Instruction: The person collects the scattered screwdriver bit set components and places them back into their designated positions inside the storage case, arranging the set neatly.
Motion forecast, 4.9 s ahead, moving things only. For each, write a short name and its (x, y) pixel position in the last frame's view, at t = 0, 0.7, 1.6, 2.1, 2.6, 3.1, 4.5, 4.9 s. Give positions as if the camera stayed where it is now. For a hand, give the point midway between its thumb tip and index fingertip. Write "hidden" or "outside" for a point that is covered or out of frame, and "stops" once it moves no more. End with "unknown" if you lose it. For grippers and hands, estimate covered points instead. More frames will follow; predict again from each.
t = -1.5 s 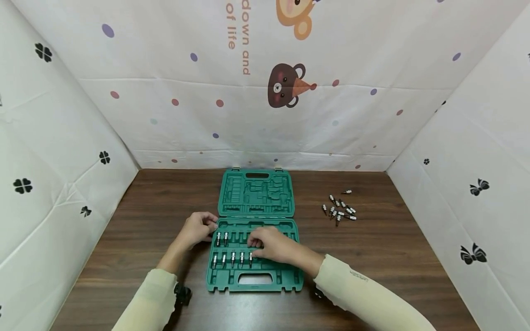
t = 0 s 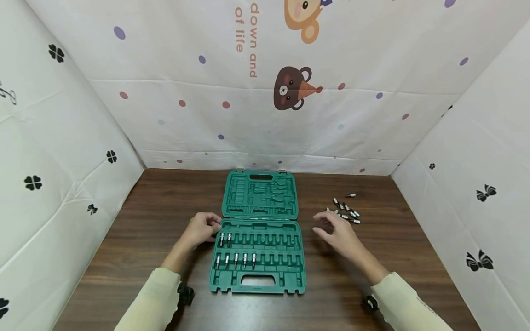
silver socket bit: (355, 222) hidden (356, 221) (356, 221) (356, 221) (355, 222) (329, 221) (318, 223)
right hand: (316, 226) (339, 219) (358, 221) (360, 223) (359, 225) (359, 225) (332, 223) (320, 225)

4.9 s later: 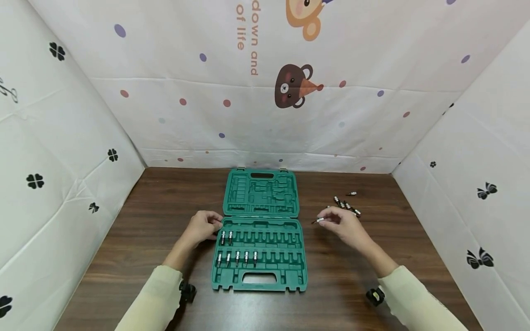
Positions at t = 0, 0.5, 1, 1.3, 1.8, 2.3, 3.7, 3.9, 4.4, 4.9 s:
silver socket bit: (319, 221) (296, 225) (276, 237) (271, 243) (267, 252) (263, 257) stops
right hand: (321, 223) (297, 227) (278, 240) (273, 245) (268, 255) (264, 259) (262, 255) stops

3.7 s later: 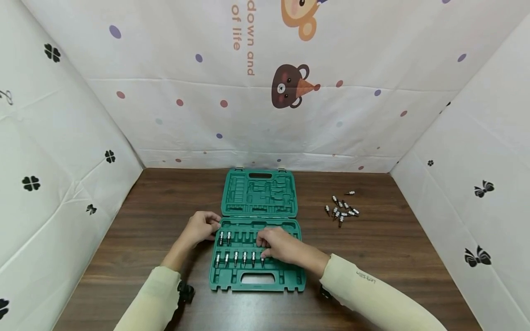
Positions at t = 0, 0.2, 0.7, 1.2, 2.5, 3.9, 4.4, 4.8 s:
right hand: (260, 256) (259, 255) (259, 255) (262, 253) (310, 226) (344, 218) stops

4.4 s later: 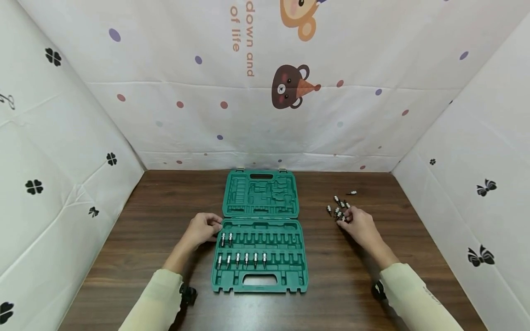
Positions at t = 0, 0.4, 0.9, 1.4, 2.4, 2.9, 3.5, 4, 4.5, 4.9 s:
silver socket bit: (344, 220) (344, 219) (345, 220) (344, 220) (324, 220) (306, 221) (286, 224) (268, 228) (253, 230) (246, 231)
right hand: (345, 222) (348, 223) (349, 223) (349, 225) (326, 221) (309, 221) (288, 223) (268, 228) (253, 231) (246, 231)

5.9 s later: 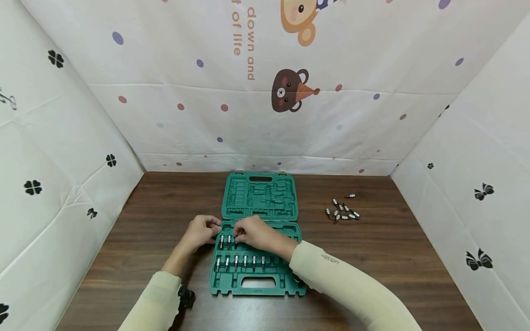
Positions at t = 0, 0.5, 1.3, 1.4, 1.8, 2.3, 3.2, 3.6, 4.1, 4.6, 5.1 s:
right hand: (233, 242) (233, 241) (234, 237) (234, 237) (233, 236) (233, 236) (242, 235) (251, 230) (267, 225) (284, 223) (302, 222)

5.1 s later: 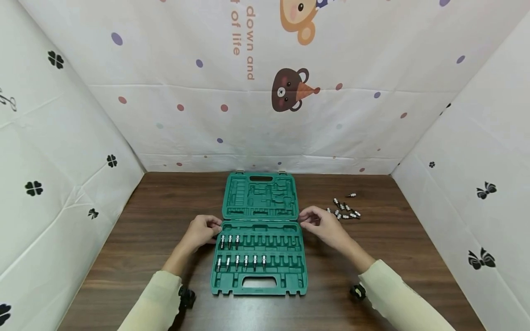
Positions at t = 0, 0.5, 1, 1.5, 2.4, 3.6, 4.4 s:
right hand: (303, 222) (322, 220) (340, 217) (344, 218) (348, 219) (351, 223) (343, 220)

